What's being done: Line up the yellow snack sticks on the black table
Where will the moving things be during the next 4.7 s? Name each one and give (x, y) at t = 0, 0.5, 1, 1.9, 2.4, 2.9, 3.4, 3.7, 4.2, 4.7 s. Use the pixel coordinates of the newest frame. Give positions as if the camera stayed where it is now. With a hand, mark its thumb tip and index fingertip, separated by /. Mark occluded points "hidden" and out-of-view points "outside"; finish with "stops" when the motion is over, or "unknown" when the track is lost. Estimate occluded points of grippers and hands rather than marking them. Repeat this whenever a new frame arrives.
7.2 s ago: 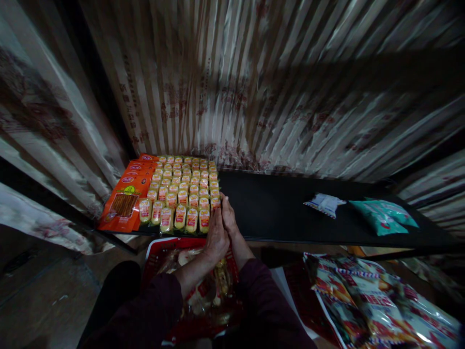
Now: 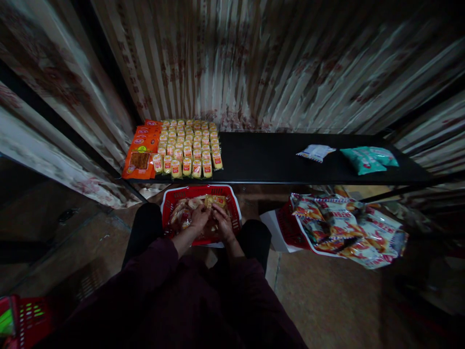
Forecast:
yellow snack pack with red label: (208, 203) (206, 212) (208, 209) (209, 211) (211, 204) (214, 208) (218, 204) (221, 202) (224, 188) (226, 170)
left hand: (209, 211)/(210, 209) (208, 210)/(207, 207) (205, 211)/(207, 207) (209, 213)/(206, 209) (213, 211)/(210, 207) (212, 215)/(215, 205) (214, 216)/(217, 206) (215, 217)/(220, 205) (219, 206)/(223, 190) (220, 188)/(225, 174)

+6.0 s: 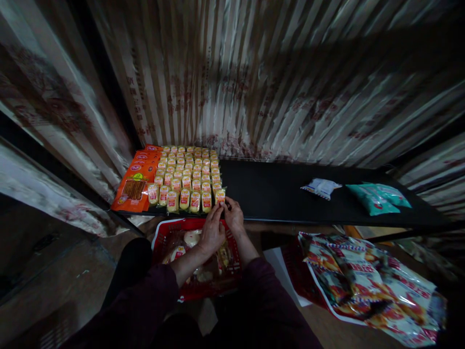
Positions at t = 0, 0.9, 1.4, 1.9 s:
left hand: (219, 224)/(224, 208) (210, 222)/(215, 211) (211, 220)/(217, 207) (212, 220)/(219, 207)

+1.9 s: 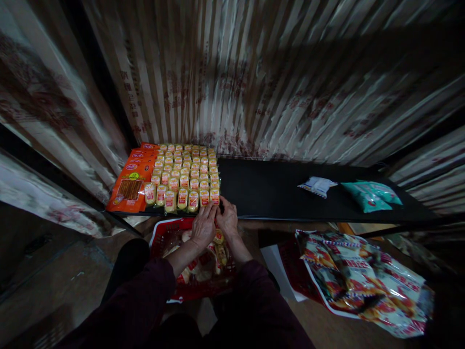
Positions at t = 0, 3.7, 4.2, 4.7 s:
left hand: (210, 220)/(217, 206) (205, 245)/(206, 244) (203, 240)/(202, 243) (205, 250)/(205, 251)
right hand: (219, 207)/(218, 197) (209, 264)/(210, 250) (207, 268)/(209, 254) unknown

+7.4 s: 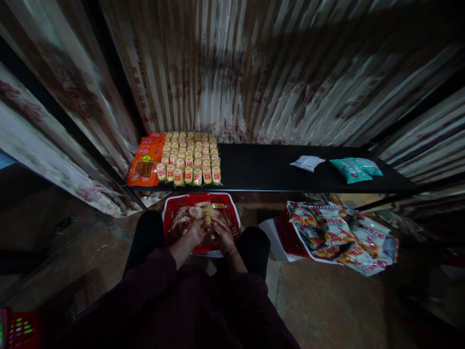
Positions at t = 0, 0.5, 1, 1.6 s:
yellow snack pack with red label: (207, 215) (216, 215) (225, 214) (230, 192)
right hand: (215, 223)/(212, 219) (216, 222)/(218, 217) (224, 220)/(222, 216) (231, 198)/(232, 193)

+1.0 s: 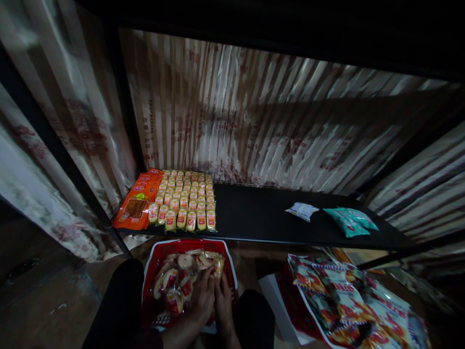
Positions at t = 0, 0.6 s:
yellow snack pack with red label: (217, 269) (223, 242)
right hand: (215, 278)/(214, 271) (224, 250)/(225, 242)

